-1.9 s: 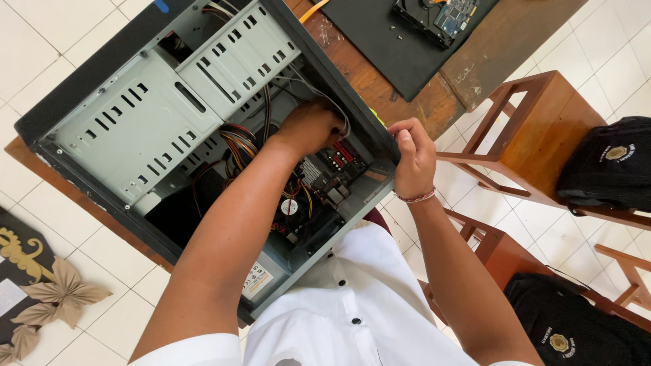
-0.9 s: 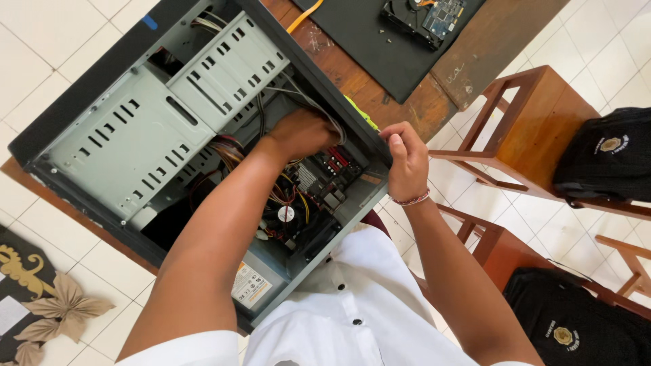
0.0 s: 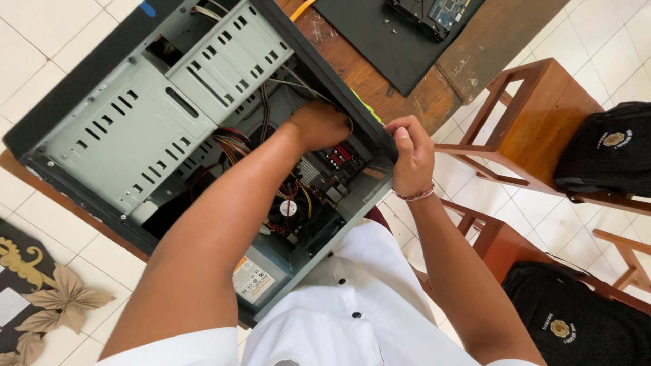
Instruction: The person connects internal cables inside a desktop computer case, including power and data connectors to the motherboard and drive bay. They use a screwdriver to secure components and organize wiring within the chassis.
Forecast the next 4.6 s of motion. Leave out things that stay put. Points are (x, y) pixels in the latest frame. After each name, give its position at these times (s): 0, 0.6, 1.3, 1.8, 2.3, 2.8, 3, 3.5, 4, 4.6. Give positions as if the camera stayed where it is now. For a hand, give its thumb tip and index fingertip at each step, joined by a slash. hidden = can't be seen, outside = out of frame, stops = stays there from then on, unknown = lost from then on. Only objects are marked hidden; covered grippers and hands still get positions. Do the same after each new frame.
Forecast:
open black computer case: (203, 155) (205, 156) (211, 155) (214, 159) (215, 160) (214, 157) (215, 155) (214, 155) (215, 154) (220, 144)
right hand: (400, 128)/(385, 130) (401, 127)/(386, 129) (366, 142)/(375, 122) (364, 143)/(375, 120) (364, 143)/(376, 123) (368, 143)/(376, 127) stops

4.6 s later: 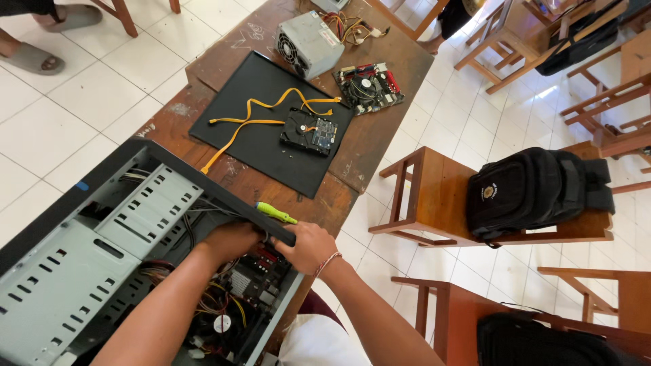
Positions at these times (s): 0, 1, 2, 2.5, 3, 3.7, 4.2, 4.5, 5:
open black computer case: (137, 280) (131, 296) (130, 291) (130, 293) (138, 295) (134, 288) (143, 285) stops
left hand: (257, 242)/(256, 243) (252, 243)/(251, 252) (251, 244)/(250, 245) (248, 244)/(251, 225) (253, 240)/(254, 244) (258, 241)/(259, 246) stops
right hand: (275, 244)/(280, 234) (275, 247)/(282, 236) (271, 246)/(279, 240) (269, 248)/(281, 243) (272, 246)/(282, 236) (277, 246)/(282, 225) (317, 285)/(324, 260) (301, 262)/(315, 236) (291, 249)/(290, 232)

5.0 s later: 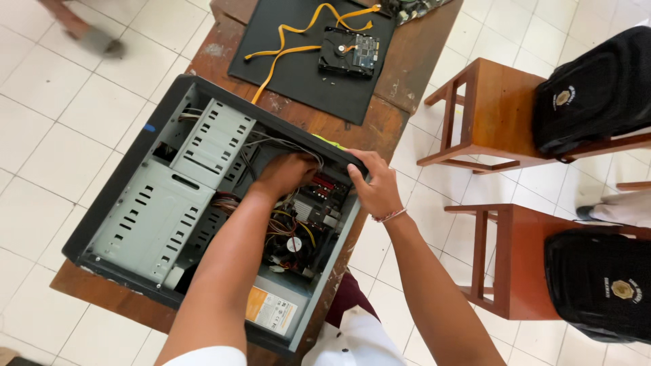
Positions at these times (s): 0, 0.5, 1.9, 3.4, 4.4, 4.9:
left hand: (317, 175)/(318, 172) (309, 187)/(304, 181) (313, 174)/(315, 173) (316, 176)/(319, 172) (320, 176)/(309, 175) (318, 175)/(316, 174)

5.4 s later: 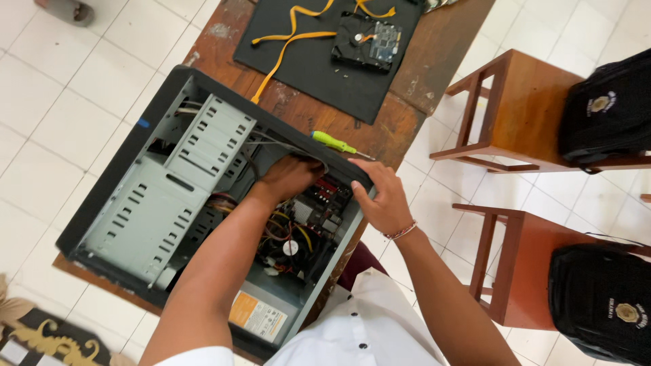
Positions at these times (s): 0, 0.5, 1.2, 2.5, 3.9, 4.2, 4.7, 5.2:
thin gray and white cable bunch: (291, 148) (286, 146) (291, 146) (288, 152) (281, 175) (256, 192) (255, 166) (252, 165)
left hand: (318, 175)/(328, 172) (327, 181)/(320, 171) (312, 172)/(312, 180) (312, 178)/(314, 182) (275, 187)/(282, 185) (258, 200)/(265, 195) (205, 200)/(240, 191) (251, 190)/(258, 174)
right hand: (351, 183)/(349, 160) (353, 182)/(348, 159) (354, 183)/(351, 160) (353, 185)/(349, 161) (347, 161)/(341, 144) (258, 192)/(236, 175) (261, 158)/(255, 160) (259, 158)/(252, 162)

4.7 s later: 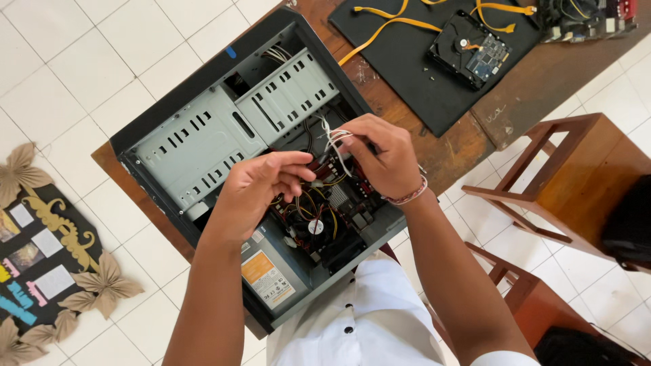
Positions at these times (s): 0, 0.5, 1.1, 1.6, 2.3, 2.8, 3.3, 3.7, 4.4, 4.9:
thin gray and white cable bunch: (335, 140) (331, 138) (316, 126) (314, 159) (320, 157) (311, 142) (307, 154) (299, 166) (303, 158) (324, 167)
left hand: (277, 155)/(308, 158) (317, 162)/(326, 147) (278, 156)/(292, 168) (312, 163)/(327, 170) (303, 193)/(325, 187) (305, 192)/(304, 173) (312, 194)/(305, 169) (307, 213)/(297, 184) (286, 225)/(303, 206) (327, 234)/(332, 212)
right hand: (344, 134)/(337, 134) (345, 135)/(336, 136) (387, 118)/(375, 120) (341, 184)/(324, 177) (331, 162)/(326, 162) (349, 142)/(339, 138) (329, 168)/(319, 159) (315, 179)/(310, 188) (350, 161)/(344, 164) (358, 173)/(349, 174)

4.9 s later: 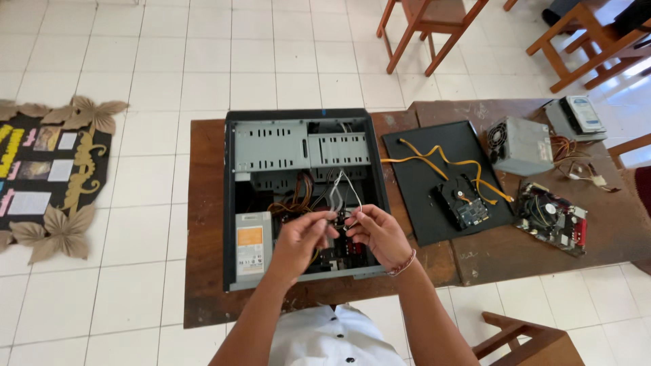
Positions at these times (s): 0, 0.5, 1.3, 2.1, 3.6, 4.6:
thin gray and white cable bunch: (343, 193) (360, 189) (337, 181) (341, 186) stops
left hand: (326, 223)/(334, 216) (332, 240)/(327, 222) (287, 251)/(285, 251) (303, 222)/(297, 226) (312, 206)/(313, 199) (334, 254)/(331, 238)
right hand: (360, 214)/(353, 212) (364, 206)/(363, 204) (347, 205)/(348, 207) (328, 236)/(322, 226) (367, 241)/(369, 240) (355, 212)/(353, 212)

